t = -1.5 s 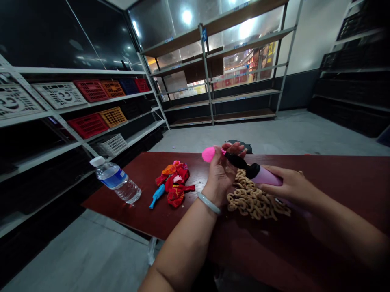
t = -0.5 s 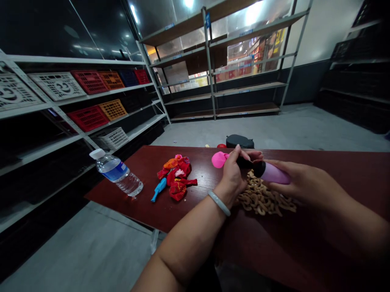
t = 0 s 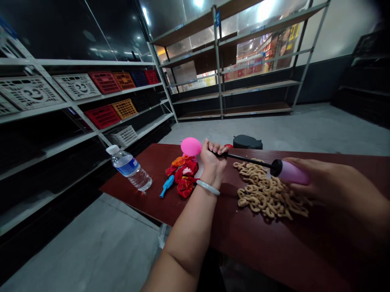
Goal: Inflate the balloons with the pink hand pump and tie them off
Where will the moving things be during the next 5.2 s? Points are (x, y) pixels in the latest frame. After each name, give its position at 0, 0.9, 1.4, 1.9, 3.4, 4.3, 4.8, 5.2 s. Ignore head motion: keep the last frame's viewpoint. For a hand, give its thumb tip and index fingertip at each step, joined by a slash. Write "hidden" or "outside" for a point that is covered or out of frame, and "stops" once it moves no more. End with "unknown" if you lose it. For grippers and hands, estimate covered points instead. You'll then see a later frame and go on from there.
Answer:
pink balloon: (191, 147) (188, 144) (213, 145) (187, 141) (212, 146) (206, 144) (196, 142) (190, 144)
pink hand pump with black nozzle: (291, 173) (287, 174) (278, 178) (291, 174) (283, 179) (286, 179) (283, 178) (291, 178)
left hand: (209, 138)/(212, 151) (205, 136)/(213, 150) (231, 139)/(239, 157) (209, 135)/(212, 148) (240, 143)/(250, 161) (232, 142)/(239, 158) (224, 138)/(231, 154) (217, 138)/(223, 152)
right hand: (285, 180)/(283, 161) (278, 181)/(277, 165) (271, 185)/(274, 173) (285, 182)/(279, 167) (269, 181)/(278, 170) (272, 182)/(281, 173) (269, 182)/(276, 172) (278, 183)/(284, 171)

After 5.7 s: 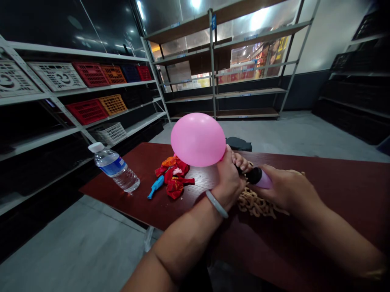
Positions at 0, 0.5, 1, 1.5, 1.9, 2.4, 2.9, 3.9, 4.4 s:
pink balloon: (198, 140) (177, 142) (201, 143) (169, 139) (201, 144) (175, 138) (198, 143) (187, 143) (202, 143)
pink hand pump with black nozzle: (264, 180) (276, 177) (266, 180) (279, 178) (268, 182) (272, 178) (267, 181) (270, 180) (263, 181)
left hand: (227, 142)/(233, 160) (206, 137)/(210, 151) (234, 146)/(240, 163) (201, 136)/(206, 149) (234, 146)/(241, 165) (204, 136)/(209, 151) (228, 147)/(234, 163) (216, 143)/(220, 156) (230, 148)/(237, 165)
right hand: (252, 184)/(260, 175) (264, 180)/(270, 169) (253, 185)/(261, 174) (266, 181)/(270, 170) (256, 186)/(262, 173) (262, 183)/(264, 170) (256, 185)/(262, 173) (262, 182)/(266, 169) (255, 184)/(259, 174)

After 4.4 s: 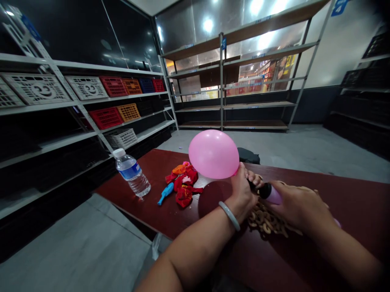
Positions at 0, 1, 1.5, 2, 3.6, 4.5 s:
pink balloon: (214, 154) (211, 156) (185, 145) (207, 153) (206, 157) (206, 144)
pink hand pump with black nozzle: (274, 195) (277, 196) (287, 193) (280, 196) (277, 195) hidden
left hand: (240, 160)/(248, 177) (244, 162)/(250, 178) (214, 148)/(216, 160) (238, 158)/(245, 175) (238, 160)/(244, 174) (234, 158)/(242, 161)
right hand: (266, 198)/(269, 188) (267, 199)/(271, 187) (277, 197)/(278, 184) (268, 197)/(271, 186) (265, 197)/(259, 176) unknown

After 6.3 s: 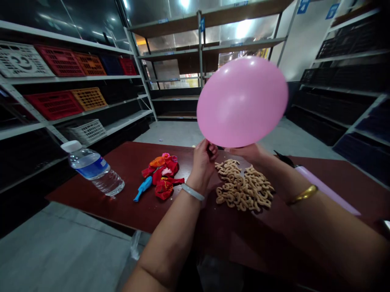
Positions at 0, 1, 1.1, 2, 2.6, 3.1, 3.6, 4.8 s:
pink balloon: (242, 102) (205, 129) (207, 129) (231, 121) (249, 115) (300, 120) (252, 135) (242, 129)
short beige string: hidden (251, 155) (252, 155) (247, 156) (237, 154) (242, 157) (235, 155) (245, 158)
right hand: (223, 151)/(222, 150) (250, 145)/(245, 149) (252, 145)/(246, 149) (251, 153)/(246, 149) (247, 155)/(245, 160) (242, 157)/(245, 158) (237, 159)/(237, 161) (246, 156)/(250, 157)

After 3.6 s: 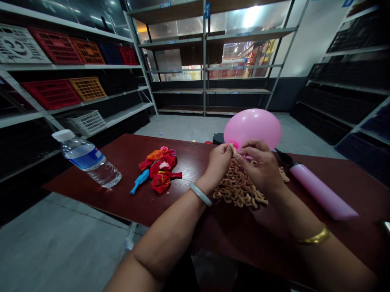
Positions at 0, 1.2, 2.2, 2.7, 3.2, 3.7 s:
pink balloon: (253, 130) (242, 123) (240, 123) (242, 122) (238, 127) (243, 110)
short beige string: (234, 151) (244, 154) (244, 154) (241, 153) (255, 150) (240, 148)
left hand: (234, 144)/(234, 154) (245, 150)/(246, 159) (246, 150)/(245, 159) (242, 147)/(242, 157) (251, 153)/(253, 160) (240, 151)/(243, 154)
right hand: (236, 155)/(235, 156) (245, 151)/(250, 152) (245, 152)/(246, 149) (247, 150)/(251, 151) (259, 143)/(260, 145) (239, 146)/(240, 148)

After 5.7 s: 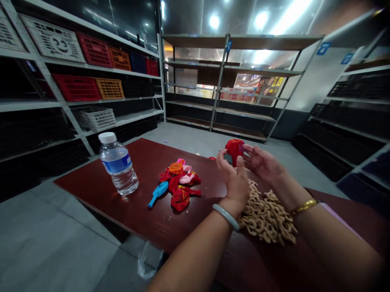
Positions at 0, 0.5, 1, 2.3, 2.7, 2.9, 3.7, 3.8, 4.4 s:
pink hand pump with black nozzle: (334, 214) (331, 212) (328, 210) (306, 198) (304, 202) (306, 203) stops
red balloon: (235, 149) (265, 167) (228, 164) (241, 174) (239, 169) (237, 169) (235, 171) (238, 172) (239, 176)
left hand: (239, 158)/(229, 152) (274, 180)/(275, 187) (237, 159)/(241, 157) (259, 169)/(259, 171) (258, 168)/(265, 169) (249, 160)/(266, 168) (247, 157)/(258, 169) (252, 159)/(262, 171) (261, 171)/(269, 172)
right hand: (253, 145)/(241, 148) (289, 162)/(274, 162) (317, 205)/(320, 202) (282, 198)/(275, 178) (275, 200)/(273, 177) (274, 200)/(274, 178) (272, 201)/(272, 179) (272, 201)/(273, 179) (276, 200)/(275, 178)

